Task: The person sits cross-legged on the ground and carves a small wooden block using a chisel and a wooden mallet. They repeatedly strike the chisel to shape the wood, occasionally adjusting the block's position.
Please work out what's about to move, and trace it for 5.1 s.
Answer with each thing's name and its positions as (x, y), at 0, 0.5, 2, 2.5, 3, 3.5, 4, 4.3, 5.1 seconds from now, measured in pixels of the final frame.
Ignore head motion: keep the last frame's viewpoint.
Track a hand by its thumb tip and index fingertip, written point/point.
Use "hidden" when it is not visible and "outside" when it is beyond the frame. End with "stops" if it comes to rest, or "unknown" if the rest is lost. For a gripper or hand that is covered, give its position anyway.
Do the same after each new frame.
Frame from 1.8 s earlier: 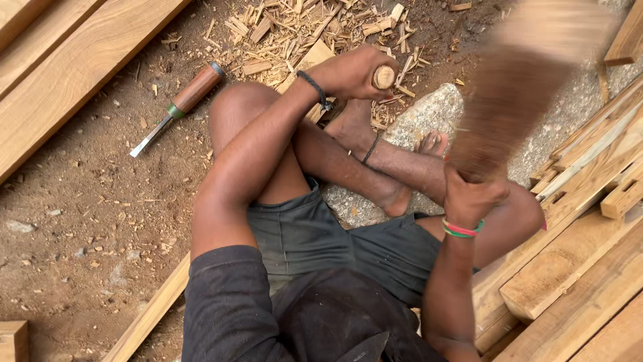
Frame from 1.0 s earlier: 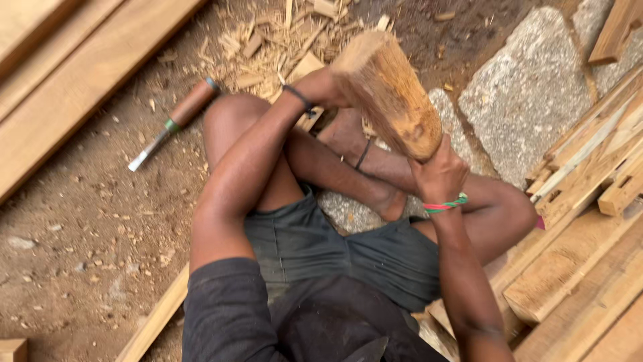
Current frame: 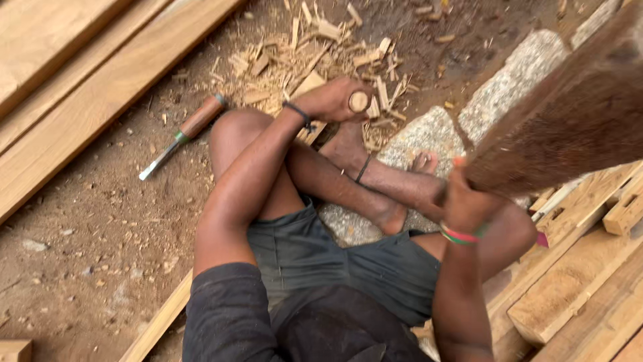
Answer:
wooden mallet: (558, 126) (432, 89) (451, 147) (461, 143) (460, 141) (423, 140) (415, 142) (417, 142) (410, 143)
wide chisel with light wooden handle: (358, 103) (349, 100) (291, 52) (360, 85) (356, 108) (358, 123) (356, 125) stops
left hand: (368, 122)/(367, 104) (357, 116)/(353, 111) (307, 49)/(300, 46) (381, 101)/(367, 94) (385, 138)/(387, 127) (385, 138)/(387, 134) (380, 144)/(385, 137) (378, 142)/(382, 137) (372, 149)/(377, 144)
right hand: (452, 162)/(473, 157) (431, 152)/(459, 138) (407, 186)/(409, 191) (413, 182)/(414, 184) (413, 181)/(415, 186) (399, 183)/(410, 187) (395, 185)/(414, 182) stops

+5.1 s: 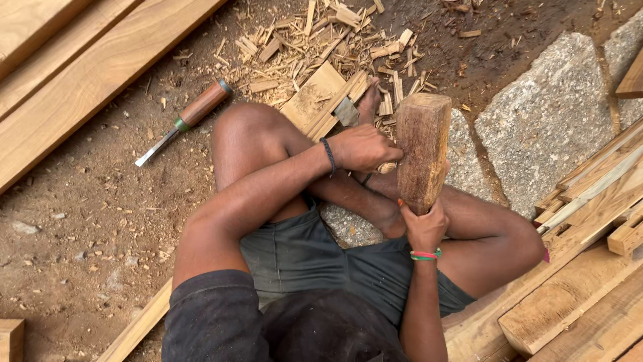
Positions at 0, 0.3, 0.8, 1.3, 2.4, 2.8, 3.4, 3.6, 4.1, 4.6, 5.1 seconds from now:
wooden mallet: (422, 156) (422, 155) (421, 154) (434, 156) (519, 155) (522, 150) (471, 120) (408, 107) (407, 96) (403, 94) (393, 110)
wide chisel with light wooden handle: (362, 133) (363, 133) (384, 129) (393, 99) (393, 94) (389, 98) (385, 99) hidden hidden hidden hidden
left hand: (382, 160)/(387, 155) (386, 156)/(390, 152) (396, 141)/(398, 133) (402, 116)/(403, 92) (401, 110)/(402, 84) (396, 115)/(400, 90) (393, 115)/(395, 92) (383, 108)/(382, 92) (372, 104)/(378, 85) (360, 112)/(367, 96) (358, 111)/(366, 92)
right hand: (401, 199)/(422, 194) (401, 199)/(422, 193) (400, 198)/(420, 192) (407, 200)/(421, 200) (456, 189)/(473, 196) (455, 187)/(486, 194) (430, 177)/(460, 167) (421, 165)/(451, 153) (422, 156)/(448, 144) (415, 159)/(444, 143) (402, 164)/(426, 152)

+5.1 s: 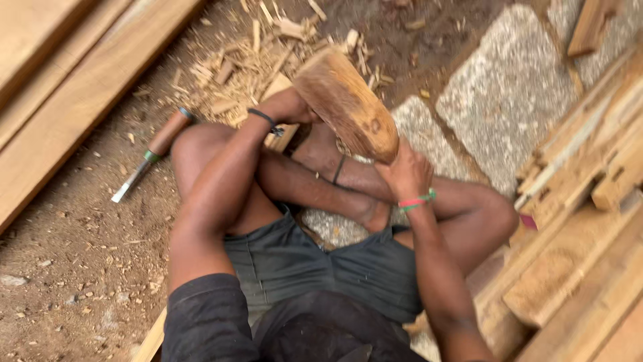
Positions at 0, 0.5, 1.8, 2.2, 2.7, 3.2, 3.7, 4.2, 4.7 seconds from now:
wooden mallet: (350, 109) (385, 92) (365, 79) stops
wide chisel with light wooden handle: hidden (297, 94) (299, 101) (306, 107) (305, 107) hidden hidden hidden (307, 102)
left hand: (326, 116)/(330, 97) (320, 102)/(311, 97) (328, 114)/(310, 108) (330, 117)/(316, 109) (330, 117)/(318, 110) (319, 120)/(323, 102) (314, 128)/(317, 107) (316, 126)/(313, 115) (315, 113)/(312, 101)
right hand: (377, 160)/(398, 143) (385, 142)/(391, 138) (384, 90)/(382, 89) (359, 59)/(357, 60) (338, 65)/(341, 63) (279, 85)/(290, 64) (291, 82)/(303, 74) (286, 100)/(286, 82) (314, 122)/(317, 99)

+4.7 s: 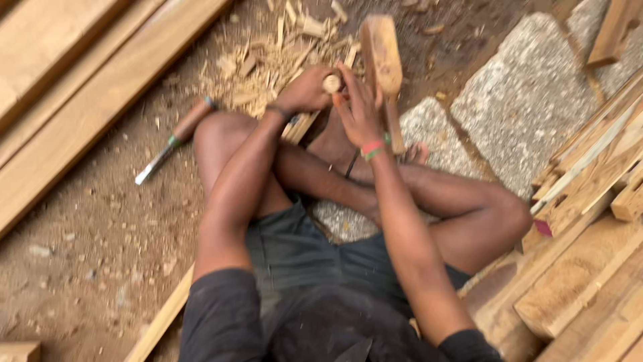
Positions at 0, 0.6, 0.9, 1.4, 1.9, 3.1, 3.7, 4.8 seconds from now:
wide chisel with light wooden handle: (331, 85) (282, 60) (258, 47) stops
narrow chisel with red-brown handle and green collar: (175, 140) (175, 140) (175, 140) (189, 107) (149, 40) (374, 45) (365, 48) (346, 24)
left hand: (337, 96)/(335, 84) (280, 41)/(264, 24) (258, 12)/outside (202, 140)/(183, 115) (180, 62)/(157, 43) (370, 74)/(367, 39) (386, 68)/(380, 50) (371, 36)/(358, 27)
right hand: (336, 102)/(341, 81) (415, 110)/(419, 106) (419, 104)/(423, 103) (397, 106)/(402, 102) (403, 107)/(406, 101) (405, 107)/(408, 104) (405, 110)/(408, 107) (410, 111)/(410, 108)

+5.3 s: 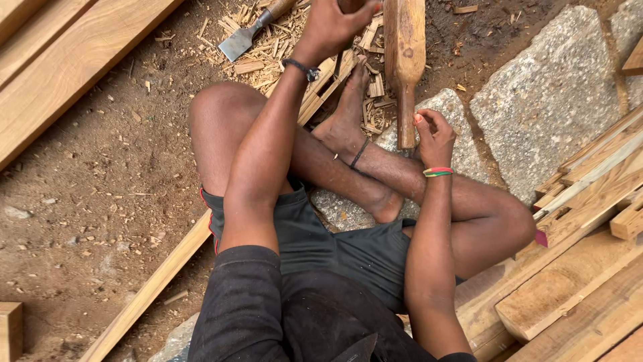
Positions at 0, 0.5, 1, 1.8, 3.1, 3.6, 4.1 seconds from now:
narrow chisel with red-brown handle and green collar: (344, 20) (394, 13) (407, 64) (400, 51) (379, 77) (370, 78) hidden
left hand: (376, 11)/(362, 10) (413, 31)/(409, 1) (416, 81)/(423, 53) (410, 72)/(409, 52) (387, 89)/(390, 68) (386, 92)/(390, 66) (381, 94)/(384, 64)
right hand: (417, 116)/(418, 114) (415, 119)/(417, 116) (410, 121)/(413, 117) (414, 114)/(415, 113) (454, 66)/(436, 45) (412, 37)/(377, 42) (314, 1)/(364, 23)

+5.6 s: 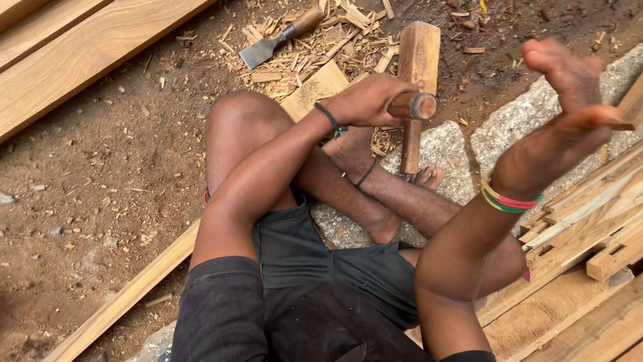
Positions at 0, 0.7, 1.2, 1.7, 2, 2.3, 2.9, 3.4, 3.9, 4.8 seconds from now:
wide chisel with light wooden handle: (280, 38) (280, 38) (280, 38) (280, 38) (280, 38) (280, 38) (280, 38) (280, 38) (297, 44) outside
narrow chisel with red-brown handle and green collar: (400, 107) hidden hidden (381, 88) (337, 54) (310, 45) (343, 32) (330, 38) stops
left hand: (402, 124)/(410, 104) (396, 125)/(399, 103) (394, 118)/(401, 93) (396, 109)/(390, 91) (355, 42)/(350, 29) (320, 23)/(316, 20) (368, 39)/(349, 15) (336, 28)/outside (296, 56)/(301, 20) outside
right hand: (574, 111)/(509, 66) (395, 49)/(403, 59) (371, 58)/(389, 70) (410, 43)/(388, 40) (506, 92)/(464, 72) (414, 136)/(425, 136) (406, 140)/(423, 138) (399, 137)/(411, 137) (407, 135)/(415, 136) (405, 133)/(422, 133)

